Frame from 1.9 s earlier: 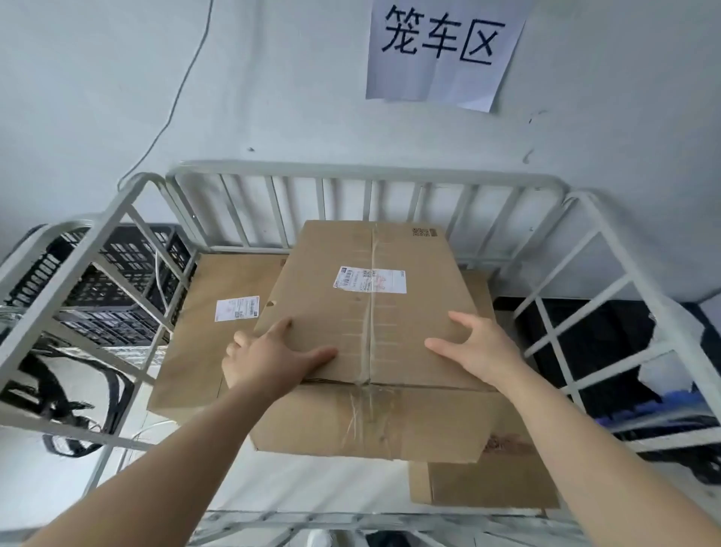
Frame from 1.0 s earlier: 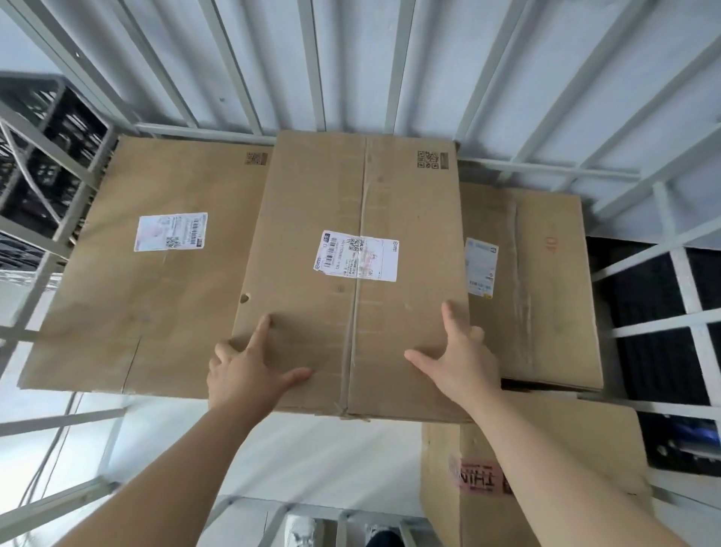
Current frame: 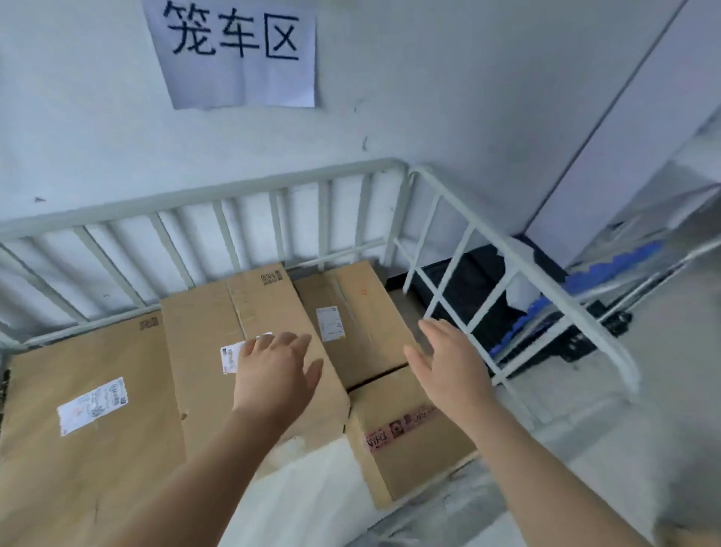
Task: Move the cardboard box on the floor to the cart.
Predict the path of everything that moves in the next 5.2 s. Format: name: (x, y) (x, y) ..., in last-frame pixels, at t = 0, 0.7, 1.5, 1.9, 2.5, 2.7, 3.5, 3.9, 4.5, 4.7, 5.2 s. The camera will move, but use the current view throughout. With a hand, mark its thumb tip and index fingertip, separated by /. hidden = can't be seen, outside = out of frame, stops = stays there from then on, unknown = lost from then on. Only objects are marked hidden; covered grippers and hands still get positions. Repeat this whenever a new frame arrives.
TOP logo cardboard box with red text: hidden outside outside outside outside outside outside outside (678, 261) (545, 246) (397, 285)
left hand: (320, 361)/(308, 348) outside outside outside outside outside outside outside outside/(717, 274) (690, 333)/(546, 260) (424, 308)/(349, 284)
right hand: (406, 342)/(419, 315) outside outside outside outside outside outside outside outside outside (518, 273)/(522, 239)

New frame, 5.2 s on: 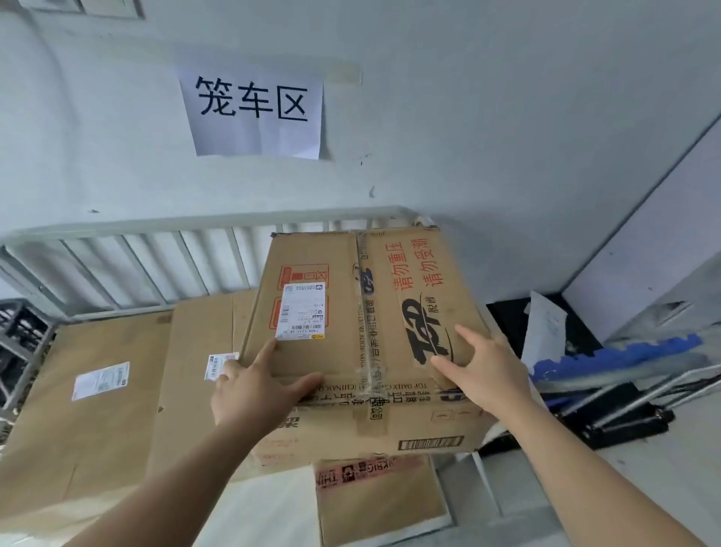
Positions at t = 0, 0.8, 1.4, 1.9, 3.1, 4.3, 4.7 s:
TOP logo cardboard box with red text: (363, 333) (356, 341) (346, 350) (362, 346) stops
left hand: (323, 370)/(274, 332) (342, 339)/(308, 327) (346, 366)/(310, 343) (351, 345)/(341, 335) outside outside outside
right hand: (432, 354)/(457, 319) (402, 322)/(414, 305) (392, 350)/(406, 323) (397, 331)/(401, 322) unknown

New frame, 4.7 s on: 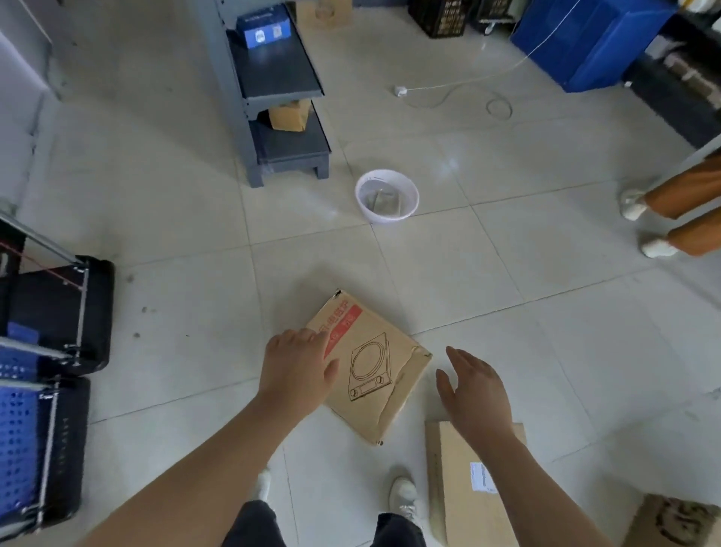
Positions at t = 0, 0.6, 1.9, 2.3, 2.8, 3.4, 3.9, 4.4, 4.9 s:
induction cooker cardboard box: (360, 363) (360, 363) (348, 354) (343, 359) (274, 365) hidden hidden hidden hidden
left hand: (336, 358)/(323, 343) (375, 386)/(360, 372) (347, 403)/(320, 384) (338, 398)/(306, 386) (283, 455)/(216, 453) unknown
right hand: (442, 373)/(450, 350) (431, 370)/(430, 356) (386, 377)/(394, 353) (382, 373)/(393, 353) (353, 378)/(358, 333) unknown

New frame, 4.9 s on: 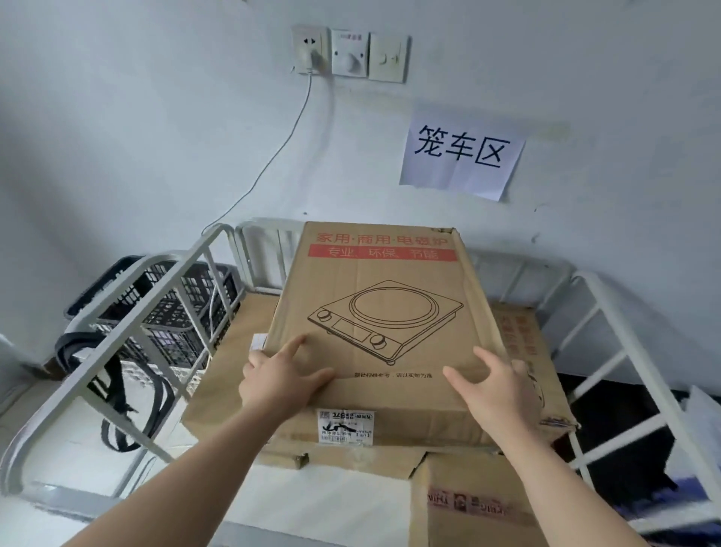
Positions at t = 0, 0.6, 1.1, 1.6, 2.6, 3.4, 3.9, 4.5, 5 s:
induction cooker cardboard box: (383, 325) (498, 327) (517, 334) (522, 352) stops
left hand: (336, 367)/(303, 332) (459, 351)/(433, 324) (489, 366)/(465, 340) (484, 371)/(471, 348) outside unknown
right hand: (446, 366)/(476, 345) (555, 365)/(579, 356) (570, 371)/(589, 361) (563, 379)/(575, 364) outside unknown

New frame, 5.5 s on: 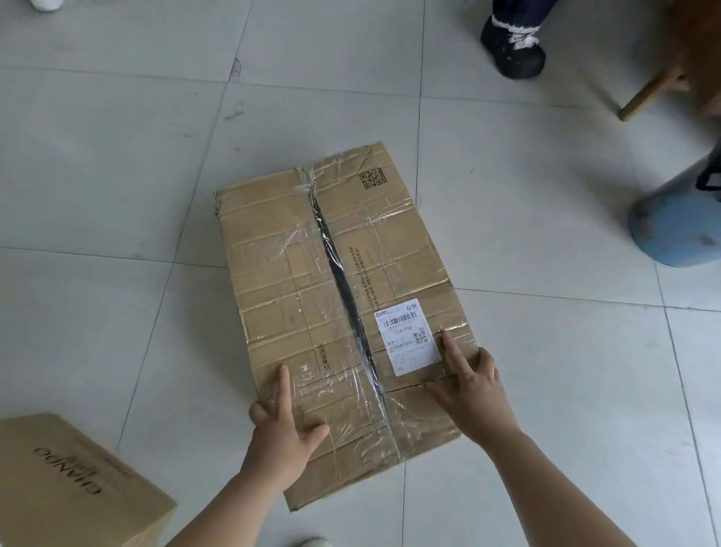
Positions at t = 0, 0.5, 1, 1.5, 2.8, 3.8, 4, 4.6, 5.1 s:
long worn cardboard box with clear tape: (344, 316) (307, 321) hidden hidden hidden hidden hidden hidden hidden
left hand: (328, 421)/(281, 364) (246, 408)/(188, 342) unknown
right hand: (427, 383)/(447, 330) (395, 374)/(426, 312) unknown

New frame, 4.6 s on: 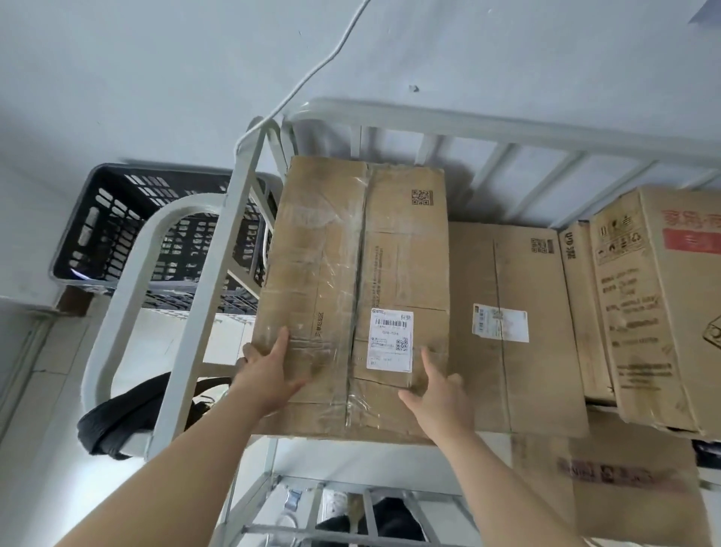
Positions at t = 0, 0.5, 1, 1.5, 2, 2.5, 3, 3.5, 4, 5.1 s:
left hand: (306, 376)/(283, 322) (320, 365)/(311, 329) (551, 490)/(537, 417) outside unknown
right hand: (400, 385)/(427, 342) (430, 370)/(441, 348) (660, 532)/(693, 480) outside unknown

